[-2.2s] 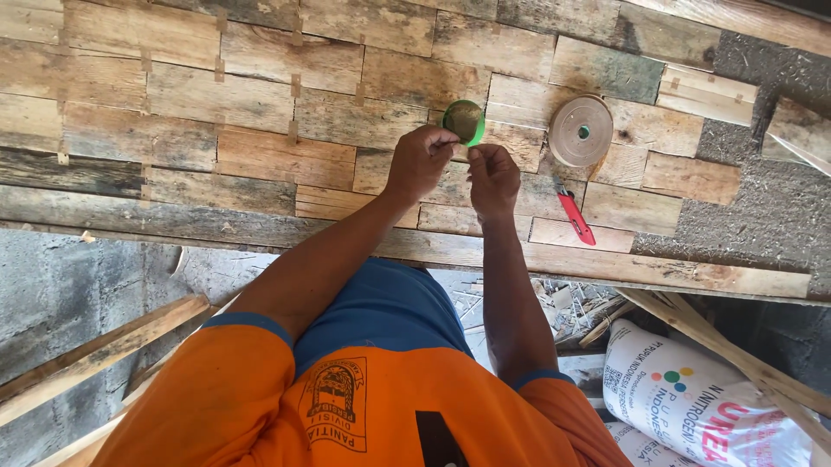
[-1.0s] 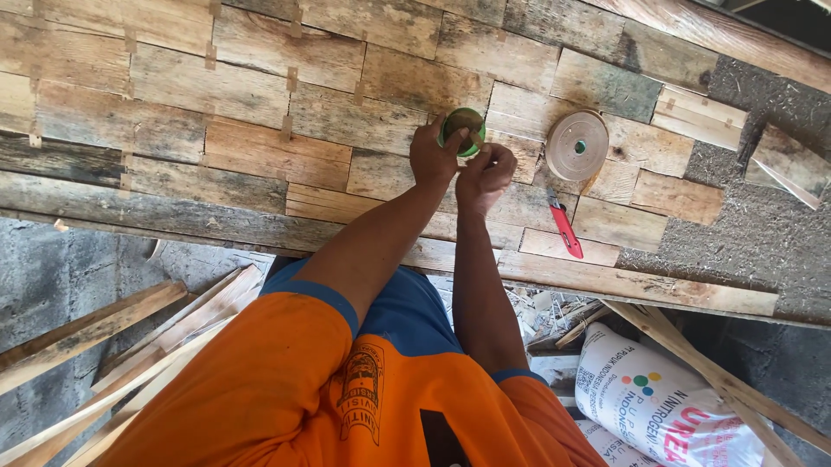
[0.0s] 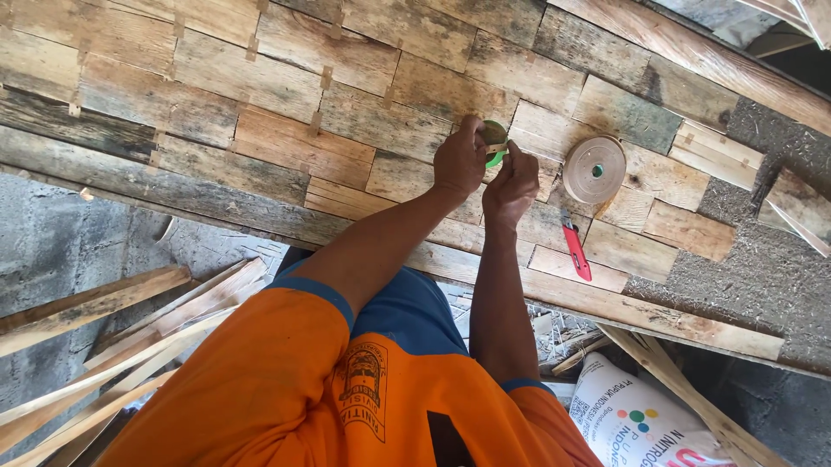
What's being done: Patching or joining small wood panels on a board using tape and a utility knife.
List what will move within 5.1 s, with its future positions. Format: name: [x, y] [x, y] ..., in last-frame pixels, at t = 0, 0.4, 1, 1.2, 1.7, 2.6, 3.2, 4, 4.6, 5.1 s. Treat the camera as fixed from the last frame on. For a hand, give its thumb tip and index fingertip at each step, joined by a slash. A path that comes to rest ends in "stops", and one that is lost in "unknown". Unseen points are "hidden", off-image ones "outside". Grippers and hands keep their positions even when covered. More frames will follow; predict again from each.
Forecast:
short strip of brown paper tape: [497, 148] [488, 144] [483, 145] [482, 146] [478, 146] [487, 149] [490, 148] [491, 143] [497, 157] [433, 155]
left hand: [488, 147]/[482, 127] [478, 142]/[472, 122] [487, 137]/[482, 124] [486, 142]/[481, 122] [468, 140]/[467, 122] [480, 145]/[484, 124] [481, 147]/[490, 123] [485, 143]/[473, 107] [488, 132]/[456, 118] [430, 153]/[428, 142]
right hand: [510, 154]/[509, 142] [493, 143]/[519, 128] [487, 143]/[498, 139] [488, 144]/[498, 138] [503, 146]/[523, 132] [497, 154]/[498, 148] [499, 150]/[502, 141] [499, 147]/[521, 145] [509, 160]/[527, 153] [443, 153]/[449, 131]

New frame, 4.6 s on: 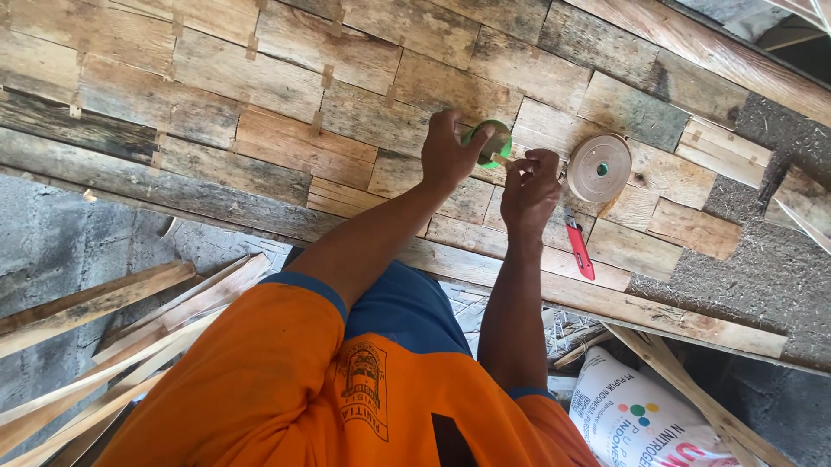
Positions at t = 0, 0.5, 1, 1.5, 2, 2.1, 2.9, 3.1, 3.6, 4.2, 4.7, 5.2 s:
short strip of brown paper tape: [500, 160] [436, 156] [349, 126] [327, 46] outside outside outside outside outside outside outside outside
left hand: [491, 134]/[459, 119] [433, 155]/[432, 143] [347, 130]/[332, 110] [242, 123]/[232, 103] [255, 157]/[238, 122] [256, 157]/[240, 123] [261, 153]/[248, 123] stops
right hand: [513, 163]/[531, 156] [446, 155]/[453, 133] [350, 120]/[354, 117] [332, 40]/[339, 43] outside outside outside outside outside outside outside outside

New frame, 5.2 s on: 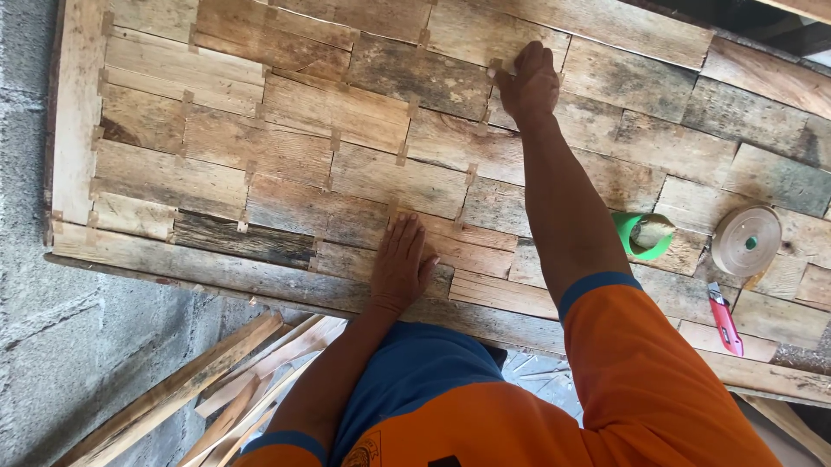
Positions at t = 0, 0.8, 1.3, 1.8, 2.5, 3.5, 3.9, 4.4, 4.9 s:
left hand: [435, 255]/[420, 226] [436, 255]/[421, 224] [436, 255]/[421, 224] [435, 253]/[421, 222] [418, 248]/[412, 227] [455, 317]/[446, 285] [458, 319]/[450, 288] [464, 313]/[455, 282] [463, 312]/[453, 280]
right hand: [490, 73]/[522, 63] [490, 71]/[524, 57] [490, 53]/[528, 62] [493, 77]/[528, 61] [491, 232]/[497, 222] [642, 312]/[671, 307] [650, 304]/[680, 296] [531, 336]/[555, 303] [530, 334]/[551, 302]

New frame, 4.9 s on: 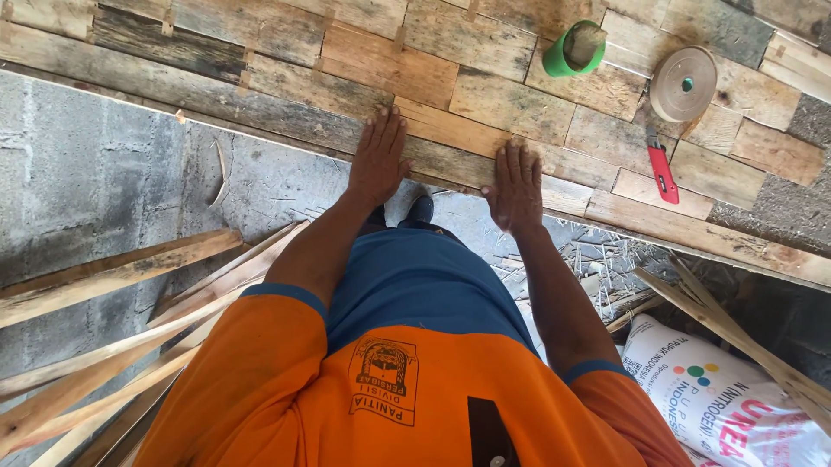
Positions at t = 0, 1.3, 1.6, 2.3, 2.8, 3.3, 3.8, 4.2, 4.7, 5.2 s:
short strip of brown paper tape: hidden hidden hidden hidden hidden [680, 140] [653, 146] [651, 144] [646, 145] [643, 144]
left hand: [413, 160]/[402, 119] [400, 180]/[377, 134] [441, 203]/[446, 163] [543, 184]/[545, 163] [645, 169]/[648, 149] [667, 140]/[663, 136] [653, 138]/[660, 132] [651, 144]/[662, 129] [645, 148]/[660, 130] [640, 152]/[655, 134]
right hand: [482, 184]/[503, 148] [500, 203]/[534, 177] [556, 196]/[587, 171] [694, 150]/[698, 152] [725, 140]/[724, 141] [694, 159]/[695, 151] [672, 184]/[693, 170] [683, 183]/[691, 175] [703, 172]/[699, 155] [701, 163]/[701, 147]

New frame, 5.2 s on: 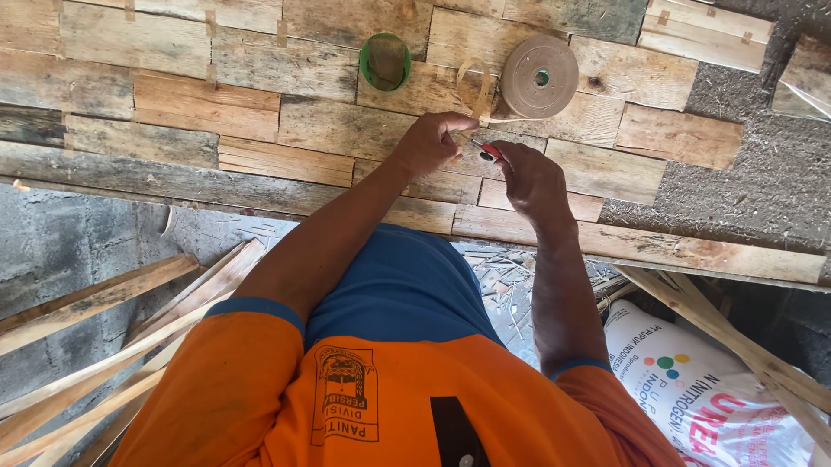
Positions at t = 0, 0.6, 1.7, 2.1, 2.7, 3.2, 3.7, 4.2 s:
short strip of brown paper tape: [461, 140] [462, 145] [406, 135] [371, 96] [369, 59] [374, 58] [377, 64] [363, 67]
red utility knife: [493, 153] [476, 153] [500, 162] stops
left hand: [457, 150]/[475, 126] [459, 152]/[480, 118] [398, 145]/[391, 85] [366, 90]/[349, 56] [371, 58]/[350, 45] [371, 56]/[350, 48] [373, 60]/[348, 57] [337, 52]/[322, 48]
right hand: [501, 160]/[494, 142] [480, 161]/[480, 146] [413, 140]/[413, 135] [379, 92]/[383, 88] [362, 55]/[378, 49] [383, 59]/[398, 57] [370, 61]/[386, 60] [381, 69]/[394, 50]

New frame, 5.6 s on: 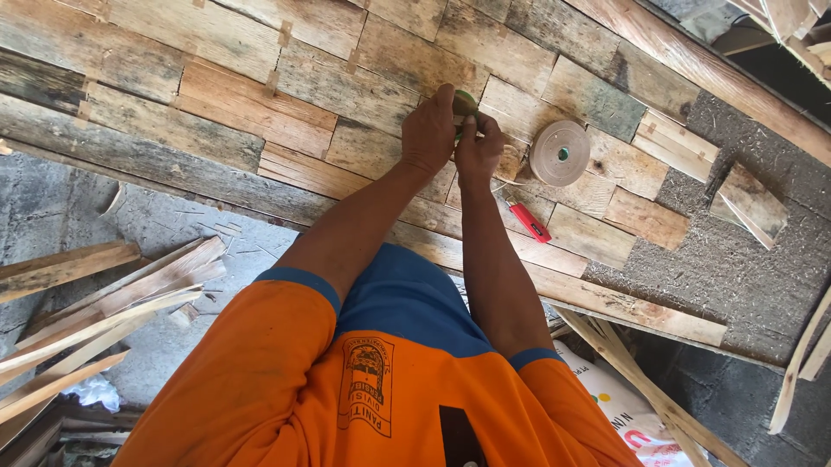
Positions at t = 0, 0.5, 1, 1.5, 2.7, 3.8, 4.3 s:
short strip of brown paper tape: [458, 121] [436, 127] [412, 134] [338, 184] [277, 181] [240, 155] [241, 155]
left hand: [457, 112]/[448, 96] [456, 112]/[447, 99] [400, 141]/[385, 114] [330, 195]/[303, 178] [249, 195]/[214, 159] [239, 192]/[229, 157] [240, 194]/[235, 161]
right hand: [470, 116]/[471, 113] [461, 114]/[469, 118] [469, 111]/[483, 103] [348, 174]/[350, 175] [283, 176]/[285, 173] [250, 149]/[252, 148] [250, 148]/[249, 148]

